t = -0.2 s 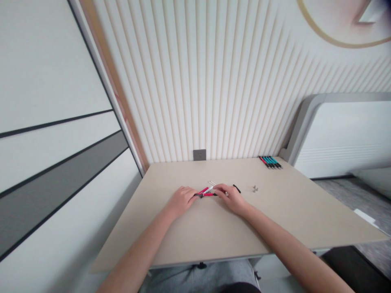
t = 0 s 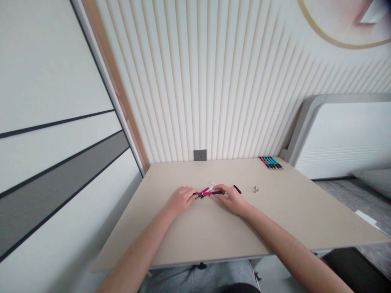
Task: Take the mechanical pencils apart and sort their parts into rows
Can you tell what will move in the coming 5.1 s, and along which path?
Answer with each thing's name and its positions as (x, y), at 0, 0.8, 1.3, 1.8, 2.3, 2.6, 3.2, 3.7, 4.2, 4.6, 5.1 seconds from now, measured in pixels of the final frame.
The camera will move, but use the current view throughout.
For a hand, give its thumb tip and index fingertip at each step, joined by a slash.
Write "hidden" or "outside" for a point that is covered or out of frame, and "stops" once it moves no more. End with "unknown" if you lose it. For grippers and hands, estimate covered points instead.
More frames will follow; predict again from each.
small silver cone tip: hidden hidden hidden hidden hidden hidden hidden hidden (233, 178) (223, 186) (220, 189)
right hand: (216, 196)/(212, 191) (219, 190)/(219, 196) (219, 192)/(218, 197) (218, 192)/(219, 200) (218, 192)/(219, 202) (217, 195)/(214, 194) (251, 177)/(251, 175) (256, 186)/(256, 184) (233, 180)/(232, 180) (223, 188)/(223, 186) (221, 190)/(221, 189)

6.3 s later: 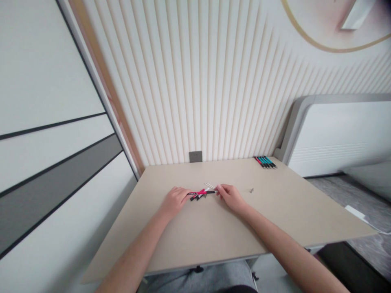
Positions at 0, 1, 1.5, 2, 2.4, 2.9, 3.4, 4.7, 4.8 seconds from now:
red mechanical pencil with black grip: (202, 193) (201, 192) (202, 193) (203, 194) (204, 193) (205, 191) (204, 191) (241, 165) (256, 164)
left hand: (192, 197)/(193, 193) (191, 196)/(193, 193) (192, 197)/(193, 195) (193, 197)/(191, 193) (191, 196)/(187, 199) (190, 194)/(186, 198) (189, 193)/(186, 198) (179, 187)/(181, 184) (175, 186)/(176, 184)
right hand: (217, 186)/(216, 195) (215, 192)/(214, 191) (216, 190)/(218, 200) (214, 194)/(212, 193) (214, 193)/(213, 193) (214, 192)/(212, 191) (213, 192)/(212, 191) (245, 171)/(244, 170) (259, 169)/(258, 169)

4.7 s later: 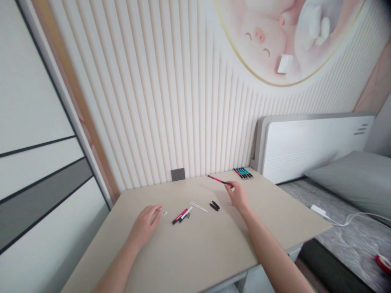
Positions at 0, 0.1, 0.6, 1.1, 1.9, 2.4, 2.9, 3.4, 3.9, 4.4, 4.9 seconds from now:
red mechanical pencil with black grip: (220, 181) (233, 178) (240, 184) (237, 180) (236, 174) (234, 177) stops
red mechanical pencil barrel: (180, 216) (180, 216) (180, 216) (180, 216) (180, 216) (180, 216) (180, 216) (180, 216) (180, 216) (180, 211) (180, 206)
left hand: (160, 212)/(162, 208) (155, 211)/(157, 209) (156, 213)/(157, 214) (158, 214)/(159, 216) (158, 215)/(160, 217) (159, 217)/(162, 213) (161, 218)/(166, 218) (164, 217)/(166, 218) (166, 218)/(168, 219) (167, 219)/(169, 218) (166, 218)/(169, 216)
right hand: (226, 185)/(225, 184) (238, 182)/(238, 182) (247, 189)/(248, 188) (246, 185)/(245, 188) (242, 179)/(243, 182) (240, 183)/(240, 183) (215, 200)/(216, 202) (212, 207)/(213, 207) (183, 218)/(181, 216) (172, 229)/(171, 228) (188, 196)/(186, 196)

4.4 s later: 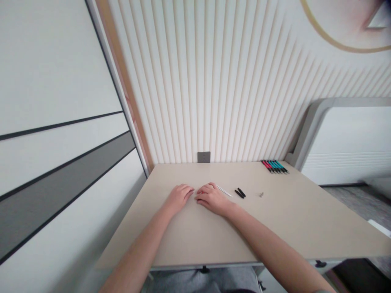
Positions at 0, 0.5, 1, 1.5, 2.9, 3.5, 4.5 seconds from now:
red mechanical pencil barrel: (206, 188) (207, 184) (205, 186) (202, 189) (196, 192) stops
thin white inner tube: hidden hidden hidden hidden (218, 187) (219, 184) (208, 187)
right hand: (198, 202)/(196, 201) (216, 177)/(213, 176) (214, 184)/(209, 183) (211, 186)/(207, 185) (221, 188)/(221, 190) (220, 183)/(219, 186) (215, 187)/(211, 187)

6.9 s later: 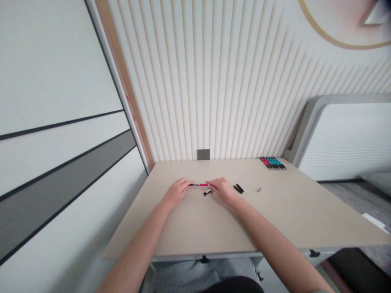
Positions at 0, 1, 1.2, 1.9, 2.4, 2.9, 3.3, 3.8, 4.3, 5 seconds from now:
small metal spring: hidden hidden hidden (211, 192) (219, 180) (218, 181) (217, 181) (216, 181) stops
right hand: (208, 187)/(204, 183) (216, 190)/(216, 190) (213, 194)/(213, 191) (213, 193)/(214, 195) (221, 180)/(221, 184) (220, 181)/(220, 184) (219, 181)/(219, 185) (218, 182)/(218, 184) (217, 181)/(216, 183) (215, 183)/(214, 180)

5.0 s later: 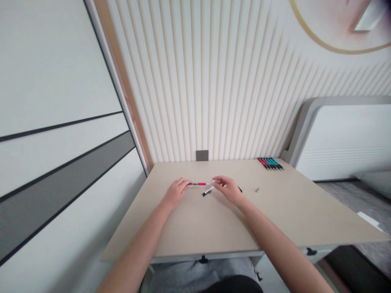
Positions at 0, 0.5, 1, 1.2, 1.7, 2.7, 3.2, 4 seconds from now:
red mechanical pencil barrel: (197, 184) (195, 183) (189, 177) (190, 177) (194, 182) stops
thin white inner tube: (209, 184) (208, 183) (202, 175) (202, 173) (207, 181) stops
small metal spring: (213, 183) (212, 183) (206, 174) (206, 172) hidden hidden hidden hidden
black grip sleeve: hidden hidden hidden hidden hidden hidden (234, 189) (221, 184)
left hand: (189, 187)/(193, 184) (188, 185)/(191, 184) (183, 180)/(186, 179) (184, 180)/(186, 179) (188, 185)/(190, 184) stops
right hand: (214, 184)/(213, 181) (213, 184)/(212, 182) (224, 182)/(220, 181) (225, 185)/(222, 185) (220, 189)/(214, 187) (235, 181)/(231, 181) (234, 188)/(236, 188) (218, 186)/(218, 185)

